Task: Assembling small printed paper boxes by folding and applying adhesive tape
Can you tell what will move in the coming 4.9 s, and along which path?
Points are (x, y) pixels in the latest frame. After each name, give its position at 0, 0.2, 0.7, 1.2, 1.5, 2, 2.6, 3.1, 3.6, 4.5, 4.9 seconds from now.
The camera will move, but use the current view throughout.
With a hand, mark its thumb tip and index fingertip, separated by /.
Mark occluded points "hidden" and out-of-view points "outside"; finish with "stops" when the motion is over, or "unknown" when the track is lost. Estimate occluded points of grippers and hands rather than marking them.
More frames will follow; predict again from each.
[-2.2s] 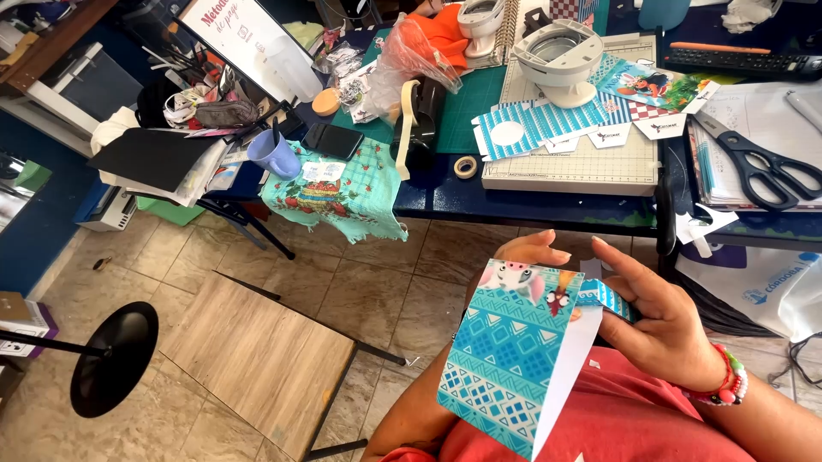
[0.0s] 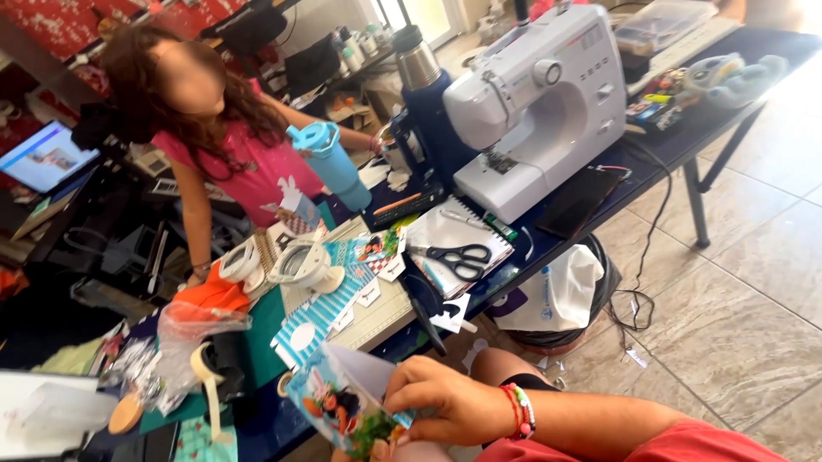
folded Moana printed card: (340, 404) (339, 403) (381, 398) (421, 397) (422, 407) (419, 412) (332, 433) (332, 427) (330, 430) (368, 398) outside
small blue striped box with round hole: hidden hidden hidden (383, 439) (384, 441) (383, 449) (389, 425) (384, 434) (374, 420) (345, 445) outside
right hand: (399, 437)/(386, 417) (406, 440)/(384, 418) (418, 379)/(408, 334) (433, 404)/(410, 379) (434, 392)/(417, 384) (438, 404)/(419, 389) (422, 423)/(391, 385) (412, 433)/(391, 370) outside/(384, 360) (408, 449)/(385, 373) (451, 448)/(434, 416)

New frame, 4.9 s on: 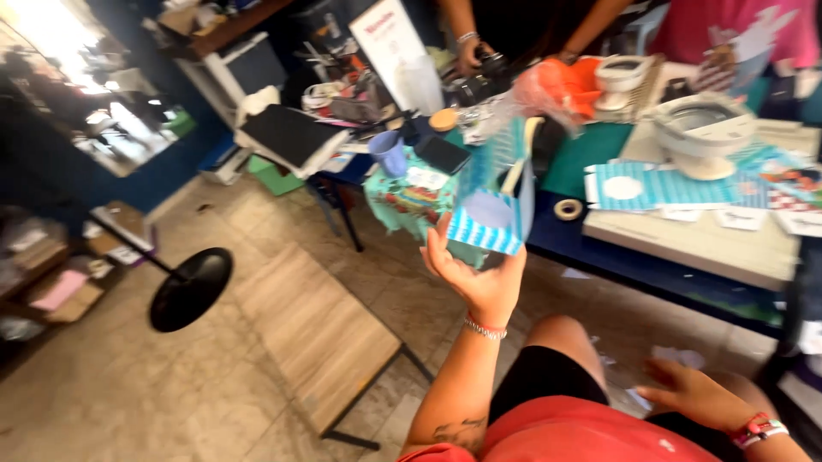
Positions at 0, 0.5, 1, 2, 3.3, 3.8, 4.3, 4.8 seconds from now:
folded Moana printed card: (495, 180) (435, 177) (439, 179) (441, 176) (447, 178) (580, 226) (693, 273) (662, 272)
small blue striped box with round hole: (485, 225) (426, 223) (430, 223) (432, 221) (437, 222) (502, 265) (575, 314) (657, 369)
left hand: (517, 236)/(430, 235) (466, 226)/(393, 237) (469, 227)/(397, 235) (470, 225)/(398, 234) (475, 226)/(403, 232) (568, 286)/(541, 222) (629, 325)/(637, 280) (648, 328)/(652, 307)
right hand: (639, 392)/(645, 358) (658, 392)/(665, 378) (656, 392)/(663, 378) (656, 391)/(662, 377) (656, 390)/(662, 378) (657, 356)/(666, 305) (689, 346)/(708, 325) (679, 367)/(692, 318)

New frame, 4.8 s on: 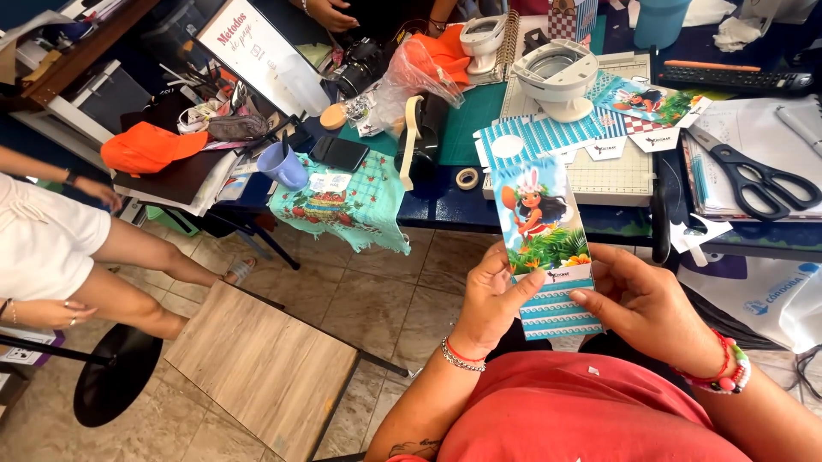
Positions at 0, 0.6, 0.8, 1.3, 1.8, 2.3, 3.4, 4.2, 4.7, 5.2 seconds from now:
folded Moana printed card: (541, 218) (521, 235) (518, 237) (515, 243) (514, 247) (510, 252) (480, 275) (456, 266) (387, 241) (477, 288)
small blue striped box with round hole: (560, 308) (564, 325) (564, 326) (570, 332) (571, 333) (574, 335) (574, 342) (566, 344) (580, 330) (574, 304)
left hand: (542, 274)/(542, 253) (555, 288)/(562, 269) (558, 288)/(561, 264) (561, 290)/(565, 256) (563, 291)/(567, 256) (563, 295)/(568, 257) (536, 333)/(542, 328) (512, 316)/(506, 332) (457, 280)/(477, 263) (526, 280)/(544, 257)
right hand: (579, 300)/(578, 251) (573, 314)/(559, 271) (574, 314)/(560, 269) (581, 313)/(565, 274) (585, 314)/(566, 276) (585, 315)/(564, 279) (585, 335)/(573, 303) (580, 333)/(562, 294) (597, 317)/(585, 285) (597, 283)/(597, 270)

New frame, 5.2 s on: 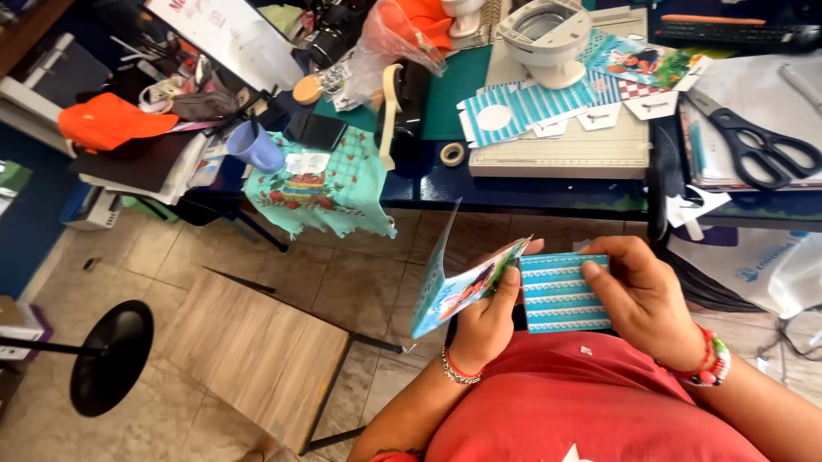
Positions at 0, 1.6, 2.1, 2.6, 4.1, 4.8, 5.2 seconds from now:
folded Moana printed card: (462, 282) (419, 187) (437, 172) (442, 171) (490, 196) (492, 181) (490, 190)
small blue striped box with round hole: (565, 293) hidden hidden (782, 183) (611, 136) stops
left hand: (514, 273)/(534, 245) (454, 190)/(466, 198) (463, 173)/(476, 180) (476, 177)/(483, 178) (520, 240)/(526, 228) (490, 235)/(480, 214) (479, 239)/(477, 228)

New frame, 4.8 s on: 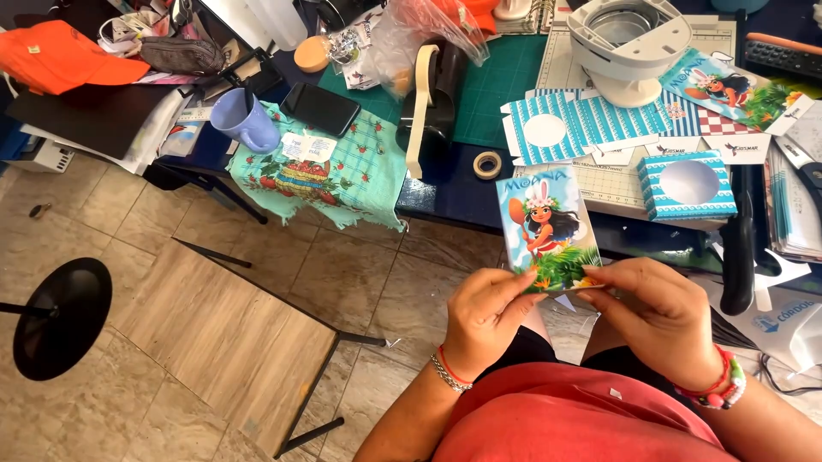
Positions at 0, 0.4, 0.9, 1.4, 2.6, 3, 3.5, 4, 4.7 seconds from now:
folded Moana printed card: (548, 228) (549, 244) (564, 243) (536, 259) (533, 256) (519, 210) (554, 183) (582, 217) (591, 228)
small blue striped box with round hole: (687, 186) (687, 186) (687, 186) (687, 186) (687, 186) (673, 187) (638, 307) (629, 331) (636, 338)
left hand: (538, 293)/(533, 272) (527, 301)/(531, 293) (541, 310)/(516, 262) (531, 314)/(524, 289) (518, 283)/(520, 276) (512, 251)/(515, 242) (546, 227)/(543, 226) (575, 271)/(576, 259) (579, 287)/(577, 275)
right hand: (584, 297)/(590, 270) (600, 305)/(586, 295) (611, 316)/(589, 307) (604, 269)/(610, 208) (626, 293)/(628, 244) (681, 225)/(676, 145) (644, 346)/(630, 282) (657, 349)/(631, 307) (658, 354)/(641, 316)

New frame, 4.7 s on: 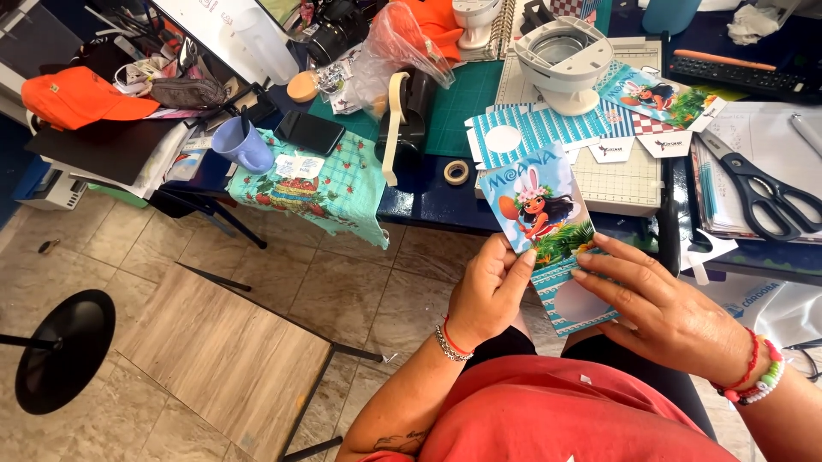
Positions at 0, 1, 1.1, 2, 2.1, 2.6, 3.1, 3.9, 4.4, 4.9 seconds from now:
folded Moana printed card: (537, 205) (490, 187) (492, 183) (524, 230) (525, 236) (542, 258) (578, 292) (549, 262) (555, 260) (566, 264)
small blue striped box with round hole: (578, 295) (593, 246) (622, 180) (632, 173) stops
left hand: (530, 257)/(530, 249) (490, 225)/(487, 223) (490, 223)/(488, 216) (521, 237)/(507, 200) (522, 241)/(511, 205) (537, 270)/(524, 228) (556, 299)/(593, 287) (539, 299)/(547, 272) (551, 304)/(557, 274) (568, 328)/(567, 290)
right hand: (603, 313)/(579, 274) (625, 275)/(601, 217) (629, 223)/(630, 149) (571, 271)/(573, 266) (568, 281)/(559, 263) (574, 292)/(566, 275) (597, 278)/(603, 249) (628, 275)/(603, 264) (578, 333)/(573, 324) (586, 323)/(601, 319)

